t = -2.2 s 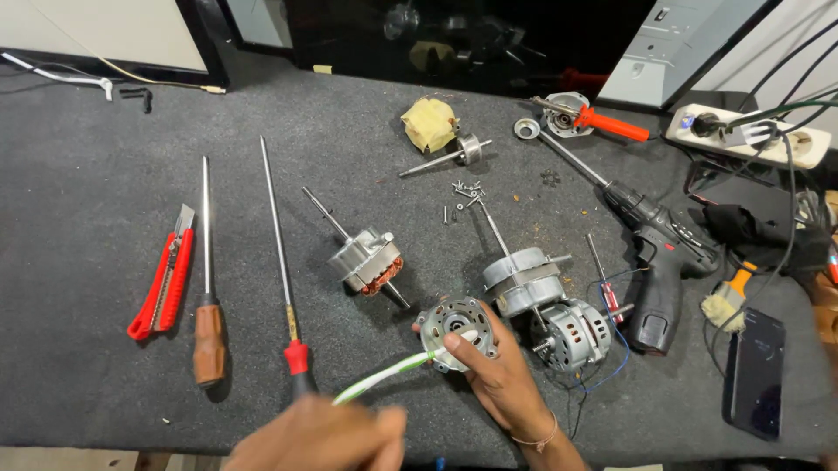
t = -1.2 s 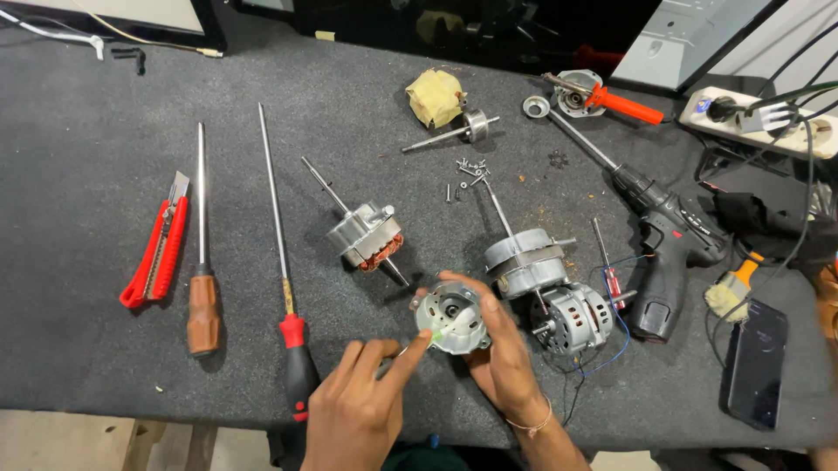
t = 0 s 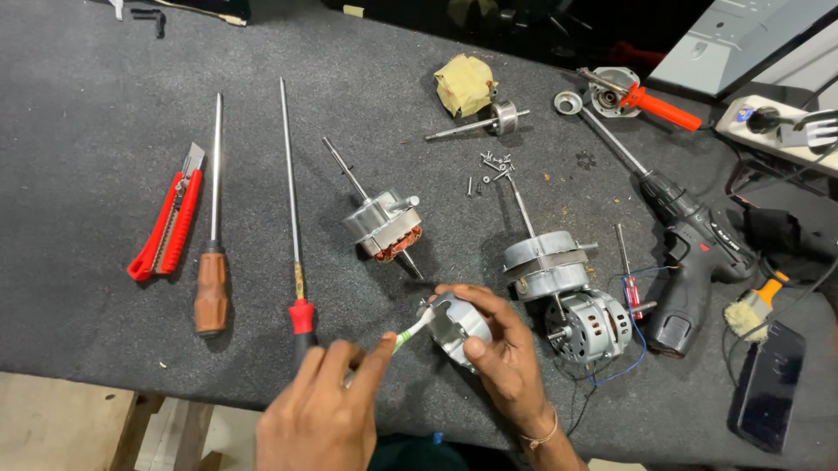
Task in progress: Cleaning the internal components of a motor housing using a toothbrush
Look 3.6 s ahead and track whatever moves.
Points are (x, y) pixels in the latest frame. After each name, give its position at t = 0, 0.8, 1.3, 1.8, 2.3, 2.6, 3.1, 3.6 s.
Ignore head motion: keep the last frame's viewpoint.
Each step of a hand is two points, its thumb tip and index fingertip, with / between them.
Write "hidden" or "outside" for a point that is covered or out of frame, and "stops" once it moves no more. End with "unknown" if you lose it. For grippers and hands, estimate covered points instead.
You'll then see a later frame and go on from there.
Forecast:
green and white toothbrush: (397, 341) (399, 371) (402, 309) (473, 197) (503, 173) (492, 182) (497, 217) (491, 222)
silver motor housing end cover: (458, 328) (462, 334) (537, 241) (550, 192) (573, 173) (565, 181) (555, 193) (548, 195)
left hand: (371, 377)/(397, 343) (382, 394)/(404, 363) (394, 329)/(419, 307) (467, 209)/(464, 201) (488, 189)/(498, 171) (479, 207)/(485, 173) (491, 235)/(494, 207) (487, 235)/(485, 219)
right hand: (470, 343)/(455, 293) (474, 366)/(462, 299) (564, 258)/(523, 197) (571, 144)/(556, 182) (601, 155)/(568, 134) (579, 165)/(550, 138) (574, 167)/(539, 151) (563, 170)/(532, 161)

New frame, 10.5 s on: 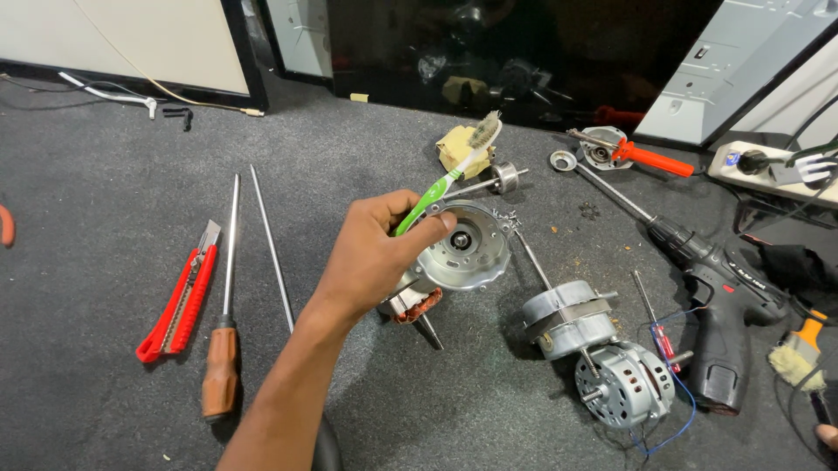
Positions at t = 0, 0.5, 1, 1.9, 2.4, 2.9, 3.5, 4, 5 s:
green and white toothbrush: (435, 192) (436, 192) (448, 194) (485, 218) (518, 264) (505, 282) (497, 286) (489, 319) (467, 317)
silver motor housing end cover: (462, 245) (463, 246) (474, 249) (562, 252) (586, 250) (580, 261) (573, 260) (567, 272) (562, 272)
left hand: (448, 223)/(443, 233) (450, 224)/(444, 234) (462, 222)/(438, 246) (483, 245)/(504, 227) (505, 274)/(512, 252) (497, 294)/(501, 277) (483, 293)/(474, 297) (480, 338)/(456, 336) (474, 344)/(440, 335)

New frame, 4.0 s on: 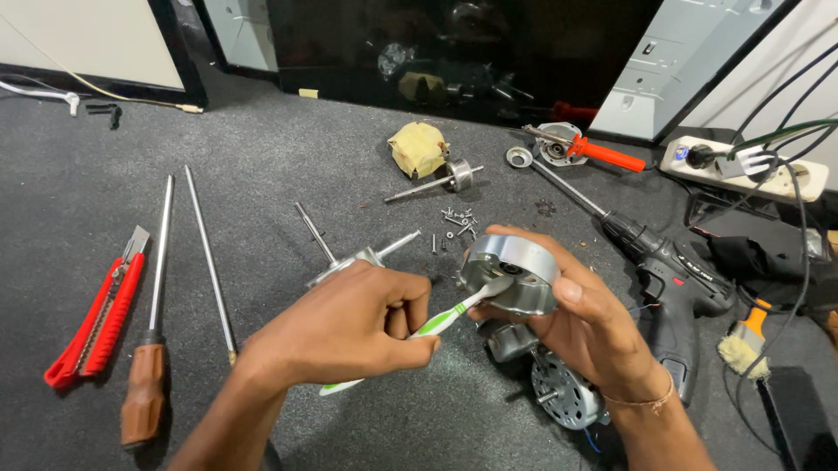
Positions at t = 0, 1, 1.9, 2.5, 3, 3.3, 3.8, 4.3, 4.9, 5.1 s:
green and white toothbrush: (435, 326) (413, 324) (426, 348) (420, 343) (428, 322) (435, 326) (441, 327) (436, 298) (437, 320) (426, 326)
silver motor housing end cover: (511, 273) (505, 274) (508, 280) (509, 277) (515, 280) (517, 283) (510, 291) (524, 285) (518, 302) (514, 308)
left hand: (426, 346)/(399, 346) (421, 353)/(382, 345) (441, 369)/(389, 358) (439, 368)/(384, 357) (447, 349)/(406, 342) (453, 352)/(410, 344) (461, 351)/(425, 347) (457, 317)/(417, 330) (456, 340)/(414, 350) (445, 348)/(396, 350)
right hand: (558, 284)/(494, 232) (540, 304)/(489, 229) (574, 302)/(478, 248) (559, 283)/(484, 241) (578, 252)/(487, 243) (585, 248)/(484, 255) (567, 261)/(476, 238) (593, 254)/(483, 233) (580, 262)/(473, 247) (571, 268)/(468, 257)

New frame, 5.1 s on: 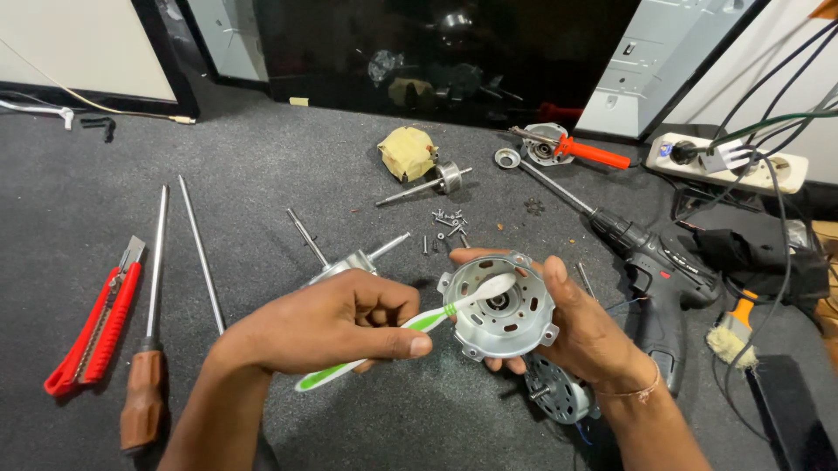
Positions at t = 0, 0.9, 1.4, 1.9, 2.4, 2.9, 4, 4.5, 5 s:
green and white toothbrush: (414, 326) (420, 334) (416, 341) (408, 333) (410, 338) (396, 336) (402, 347) (411, 308) (424, 321)
left hand: (432, 347)/(386, 350) (432, 359)/(387, 360) (426, 361)/(378, 362) (420, 357)/(367, 358) (419, 362)/(366, 360) (408, 361)/(346, 352) (399, 368)/(384, 388) (419, 332)/(402, 355) (431, 341)/(413, 364)
right hand: (551, 265)/(455, 258) (556, 266)/(455, 263) (552, 273)/(455, 266) (548, 275)/(455, 268) (540, 282)/(449, 263) (528, 290)/(448, 265) (536, 290)/(449, 267) (534, 284)/(449, 263) (527, 287)/(449, 267)

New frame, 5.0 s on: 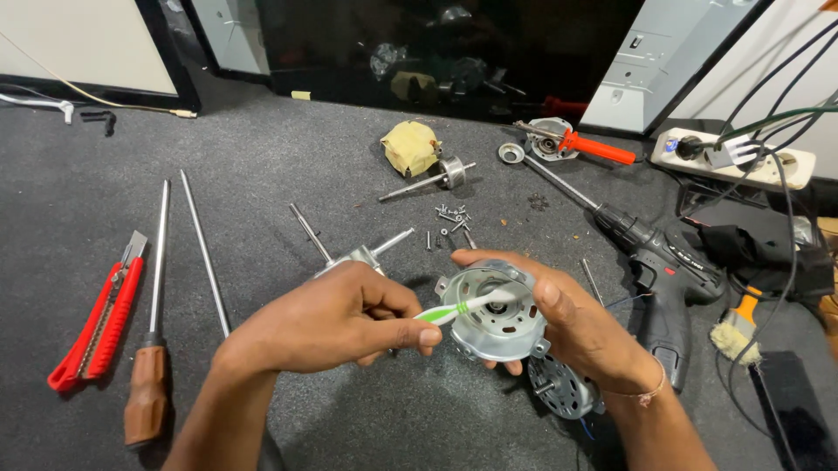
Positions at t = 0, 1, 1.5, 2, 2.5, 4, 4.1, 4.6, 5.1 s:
green and white toothbrush: (431, 317) (412, 333) (427, 312) (414, 325) (404, 303) (416, 356) (421, 353) (384, 305) (448, 306)
silver motor housing end cover: (495, 311) (502, 311) (509, 304) (496, 294) (501, 281) (506, 295) (505, 293) (502, 293) (515, 284)
left hand: (438, 336)/(420, 360) (418, 356)/(394, 374) (439, 336)/(421, 361) (421, 348)/(395, 375) (411, 323)/(391, 331) (420, 382)/(401, 395) (428, 382)/(403, 398) (398, 334)/(367, 353) (459, 333)/(472, 338)
right hand: (537, 283)/(455, 262) (546, 279)/(457, 262) (555, 259)/(460, 260) (537, 291)/(466, 246) (532, 317)/(488, 227) (533, 348)/(491, 235) (531, 349)/(489, 237) (511, 338)/(498, 240) (550, 278)/(512, 256)

